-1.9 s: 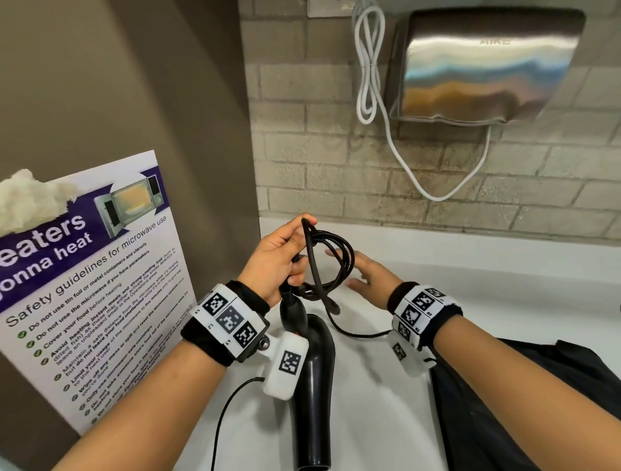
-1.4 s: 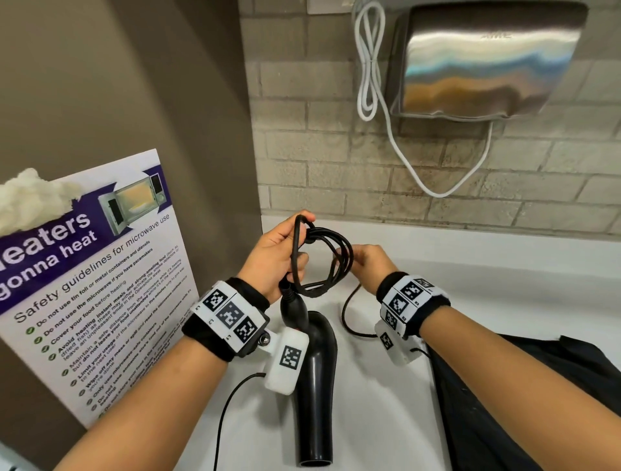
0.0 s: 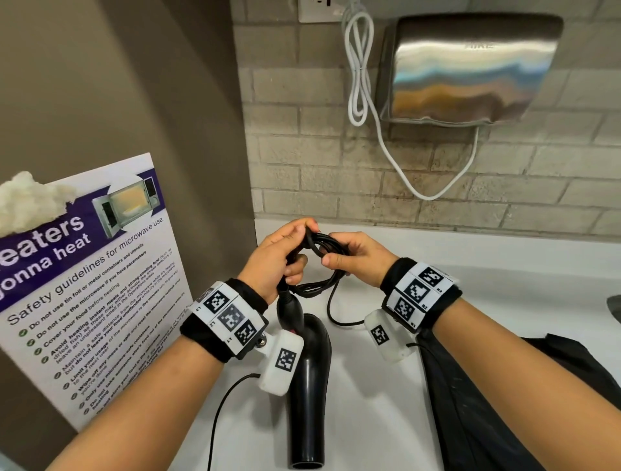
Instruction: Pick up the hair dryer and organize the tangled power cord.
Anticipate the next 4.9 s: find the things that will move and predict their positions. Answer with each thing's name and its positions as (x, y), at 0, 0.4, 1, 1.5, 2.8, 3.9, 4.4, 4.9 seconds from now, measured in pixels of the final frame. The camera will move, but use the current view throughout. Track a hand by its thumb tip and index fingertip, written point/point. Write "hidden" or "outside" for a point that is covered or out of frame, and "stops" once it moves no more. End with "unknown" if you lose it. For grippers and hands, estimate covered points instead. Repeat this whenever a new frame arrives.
black hair dryer with power cord: (310, 336) (308, 335) (305, 335) (307, 337) (326, 349) (347, 341) (344, 326) (341, 331)
left hand: (306, 224)/(318, 231) (305, 239)/(315, 225) (311, 235)/(315, 236) (321, 244)/(332, 232) (327, 231)/(327, 221) (359, 229)/(370, 225) (370, 223)/(381, 222) (354, 226)/(373, 225)
right hand: (318, 258)/(326, 259) (341, 272)/(321, 267) (329, 209)/(321, 211) (320, 201)/(311, 200) (423, 318)/(418, 319) (427, 246)/(416, 260) (370, 252)/(378, 252) (368, 260)/(348, 230)

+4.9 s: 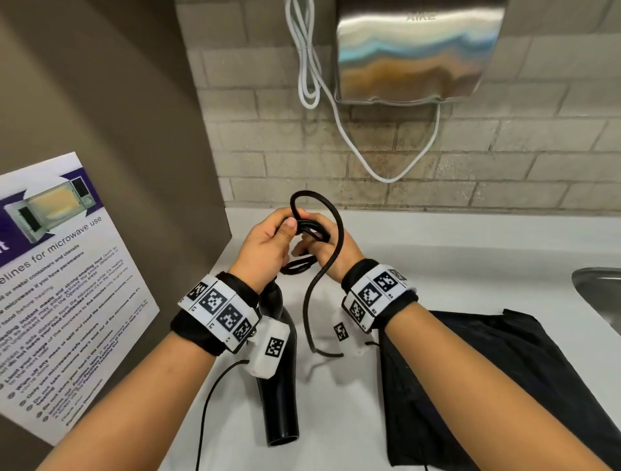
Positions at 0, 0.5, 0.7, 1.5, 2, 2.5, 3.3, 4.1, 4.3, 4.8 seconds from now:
left hand: (290, 217)/(309, 215) (288, 218)/(303, 218) (297, 223)/(312, 221) (288, 221)/(301, 217) (287, 216)/(302, 217) (290, 221)/(305, 223) (265, 214)/(282, 221) (270, 215)/(285, 214) (276, 216)/(290, 216) (275, 220)/(291, 219)
right hand: (314, 248)/(292, 220) (339, 238)/(330, 238) (359, 227)/(352, 231) (377, 217)/(366, 218) (412, 290)/(407, 285) (314, 275)/(299, 274) (378, 260)/(369, 260) (349, 262)/(339, 269) (309, 263)/(297, 256) (312, 257)/(304, 263)

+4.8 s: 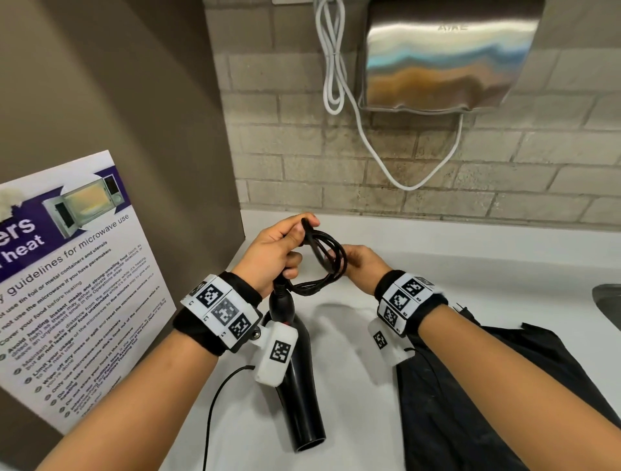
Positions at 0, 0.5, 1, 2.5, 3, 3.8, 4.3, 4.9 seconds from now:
left hand: (301, 224)/(318, 224) (299, 221)/(313, 229) (296, 213)/(316, 225) (298, 218)/(304, 209) (307, 219)/(312, 213) (294, 223)/(300, 216) (281, 211)/(285, 201) (283, 217)/(290, 210)
right hand: (332, 262)/(324, 268) (335, 261)/(321, 253) (332, 215)/(332, 220) (331, 192)/(346, 166) (380, 286)/(373, 288) (363, 259)/(350, 255) (360, 369)/(333, 339) (333, 296)/(332, 287)

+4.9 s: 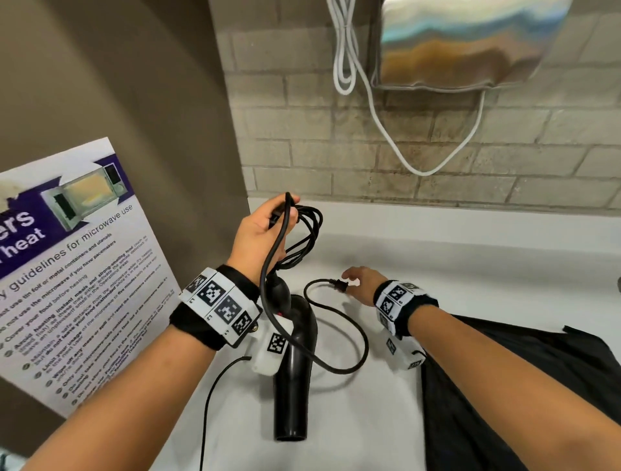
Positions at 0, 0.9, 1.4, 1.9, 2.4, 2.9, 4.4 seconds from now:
left hand: (292, 206)/(300, 198) (288, 211)/(299, 204) (297, 209)/(309, 208) (306, 223)/(316, 209) (286, 214)/(297, 201) (287, 214)/(300, 203) (287, 213)/(303, 214)
right hand: (344, 287)/(342, 277) (348, 213)/(348, 209) (306, 241)/(315, 227) (312, 246)/(310, 225) (388, 274)/(392, 273) (304, 275)/(290, 269) (333, 276)/(318, 253)

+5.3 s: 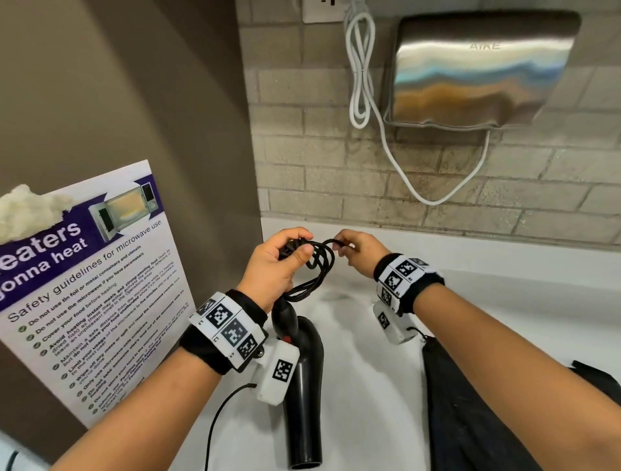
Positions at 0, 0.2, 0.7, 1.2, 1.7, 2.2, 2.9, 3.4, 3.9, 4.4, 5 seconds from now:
left hand: (308, 245)/(312, 237) (311, 249)/(312, 229) (311, 247)/(313, 239) (313, 241)/(321, 229) (300, 236)/(307, 229) (304, 236)/(311, 229) (313, 239)/(321, 233) (316, 239)/(325, 231) (319, 231)/(328, 234) (321, 232)/(334, 233) (312, 228)/(327, 223)
right hand: (343, 248)/(331, 250) (324, 255)/(321, 255) (314, 201)/(315, 199) (321, 214)/(323, 214) (378, 297)/(374, 298) (356, 322)/(337, 294) (344, 323)/(334, 322) (369, 262)/(368, 255) (322, 273)/(335, 264) (335, 256)/(322, 220) (381, 303)/(376, 311)

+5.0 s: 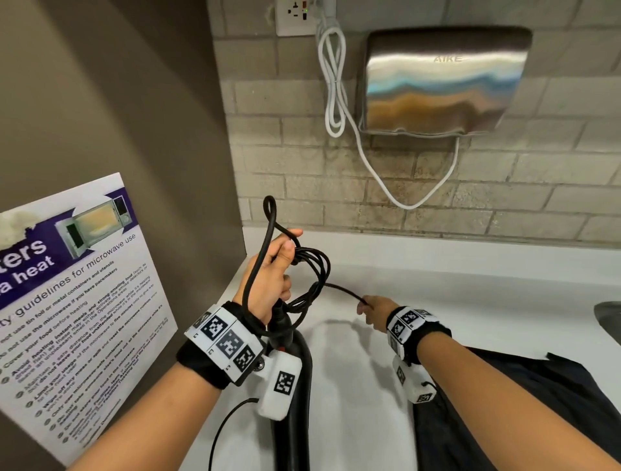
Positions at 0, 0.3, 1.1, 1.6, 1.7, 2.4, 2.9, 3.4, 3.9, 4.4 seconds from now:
black hair dryer with power cord: (294, 350) (295, 350) (291, 352) (293, 353) (293, 353) (294, 358) (292, 357) (292, 359) stops
left hand: (291, 236)/(306, 231) (301, 238)/(317, 232) (281, 239)/(298, 236) (284, 237)/(299, 229) (281, 239)/(299, 233) (284, 244)/(299, 256) (280, 244)/(290, 248) (292, 251)/(301, 253) (304, 271)/(312, 250) (284, 256)/(291, 246)
right hand: (364, 308)/(360, 316) (314, 305)/(298, 280) (347, 277)/(335, 275) (310, 310)/(305, 316) (317, 301)/(314, 310) (341, 272)/(331, 279) (319, 289)/(315, 282) (340, 210)/(339, 212) (326, 185)/(321, 189) (344, 208)/(339, 207)

